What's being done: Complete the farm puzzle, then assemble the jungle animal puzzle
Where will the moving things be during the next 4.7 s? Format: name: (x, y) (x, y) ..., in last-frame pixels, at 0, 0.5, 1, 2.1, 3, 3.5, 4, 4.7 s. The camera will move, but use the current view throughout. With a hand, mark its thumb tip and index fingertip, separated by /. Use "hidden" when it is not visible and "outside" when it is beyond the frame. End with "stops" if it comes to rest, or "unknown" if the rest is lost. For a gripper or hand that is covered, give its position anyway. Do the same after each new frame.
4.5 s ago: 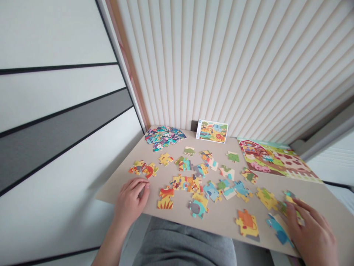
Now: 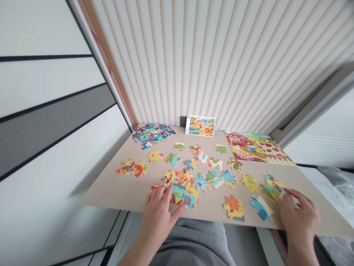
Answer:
teal frog corner puzzle piece: (178, 194) (177, 196) (175, 202) (177, 199) stops
tiger-striped puzzle piece: (156, 191) hidden hidden (140, 199) (135, 172) stops
teal and yellow puzzle piece with grey rock: (190, 197) (190, 197) (194, 204) (154, 176) stops
orange patterned puzzle piece: (186, 178) (186, 178) (186, 178) (182, 177) (171, 176) (169, 175) hidden hidden
yellow puzzle piece with green patch: (251, 183) (251, 183) (251, 183) (251, 183) (252, 183) (253, 183) (300, 180) (300, 180)
pink, blue and cream puzzle piece: (202, 157) (202, 157) (202, 157) (202, 157) (202, 157) (202, 157) (204, 158) (215, 166)
left hand: (181, 203)/(175, 183) (170, 207)/(176, 193) (173, 209)/(175, 204) (146, 201)/(146, 187) (166, 186)/(171, 171) (167, 179)/(173, 169) (191, 175)/(196, 163) (202, 166)/(204, 156)

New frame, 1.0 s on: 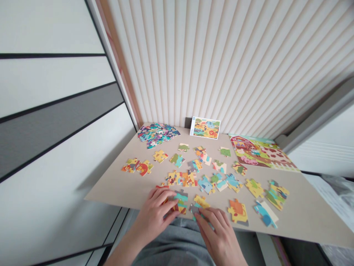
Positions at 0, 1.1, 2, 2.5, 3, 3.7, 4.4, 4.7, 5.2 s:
orange and yellow lion corner puzzle piece: (238, 211) (238, 211) (238, 211) (238, 211) (238, 211) (238, 211) (239, 215) (229, 212) (221, 196)
tiger-striped puzzle piece: hidden (145, 198) (141, 171) stops
teal and yellow puzzle piece with grey rock: (199, 205) (162, 175) stops
orange patterned puzzle piece: (189, 179) (187, 178) (176, 176) (173, 176) hidden hidden (174, 175) stops
yellow puzzle piece with green patch: (254, 188) (254, 188) (258, 188) (260, 187) (315, 186) stops
light blue elephant puzzle piece: (205, 185) (205, 185) (205, 185) (205, 185) (205, 185) (205, 185) (226, 189) (236, 189) hidden
pink, blue and cream puzzle piece: (206, 159) (206, 159) (206, 159) (206, 159) (208, 160) (220, 168) stops
blue and yellow puzzle piece: (233, 183) (233, 183) (233, 183) (233, 183) hidden hidden hidden (263, 184) (270, 183)
left hand: (177, 210)/(179, 204) (150, 200)/(151, 186) (171, 186)/(176, 171) (171, 179)/(177, 169) (195, 176)/(200, 164) (206, 168)/(208, 158) (236, 238)/(245, 221) (226, 235)/(236, 216) (221, 221)/(225, 202)
right hand: (205, 224)/(194, 214) (183, 186)/(184, 185) (244, 195)/(242, 179) (252, 193)/(247, 178) (211, 186)/(206, 168) (236, 189)/(228, 174) (243, 202)/(232, 186) (248, 204)/(235, 191) (232, 187)/(226, 172)

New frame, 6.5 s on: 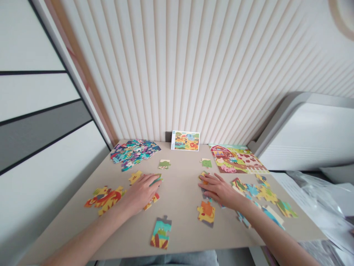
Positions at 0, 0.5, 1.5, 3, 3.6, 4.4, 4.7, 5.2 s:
teal frog corner puzzle piece: (161, 233) (161, 233) (161, 233) (161, 233) (168, 212) stops
orange and yellow lion corner puzzle piece: (206, 213) (206, 213) (206, 213) (206, 213) (206, 213) (215, 217) (215, 213) (216, 213)
orange patterned puzzle piece: (152, 199) (138, 195) stops
orange and yellow puzzle piece with dark mark: (204, 175) (217, 180) (219, 180) hidden (229, 187) stops
left hand: (155, 187)/(163, 183) (173, 204)/(181, 202) (171, 242)/(182, 226) (166, 201)/(172, 187) (164, 220)/(175, 210) (150, 207)/(155, 189) (163, 225)/(172, 209) (158, 222)/(167, 202)
right hand: (206, 193)/(198, 185) (223, 197)/(212, 189) (220, 201)/(213, 186) (211, 195)/(207, 183) (223, 210)/(215, 195) (227, 227)/(219, 212) (223, 227)/(215, 215) (225, 226)/(217, 208)

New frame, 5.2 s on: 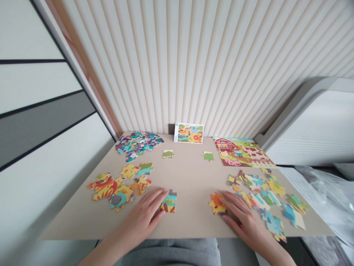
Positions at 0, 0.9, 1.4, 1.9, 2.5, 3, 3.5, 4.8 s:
left hand: (161, 209)/(169, 192) (157, 212)/(163, 194) (148, 210)/(154, 207) (148, 209)/(154, 206) (147, 210)/(153, 205) (147, 210)/(153, 206) (148, 210)/(154, 206) (121, 207)/(119, 198)
right hand: (227, 216)/(219, 200) (231, 211)/(225, 197) (239, 199)/(236, 192) stops

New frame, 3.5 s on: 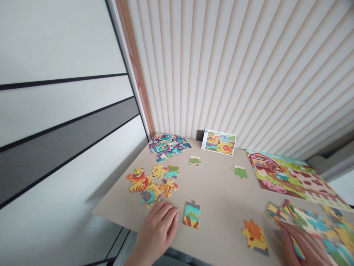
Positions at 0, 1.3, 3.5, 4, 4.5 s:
left hand: (174, 217)/(180, 214) (151, 205)/(150, 196) unknown

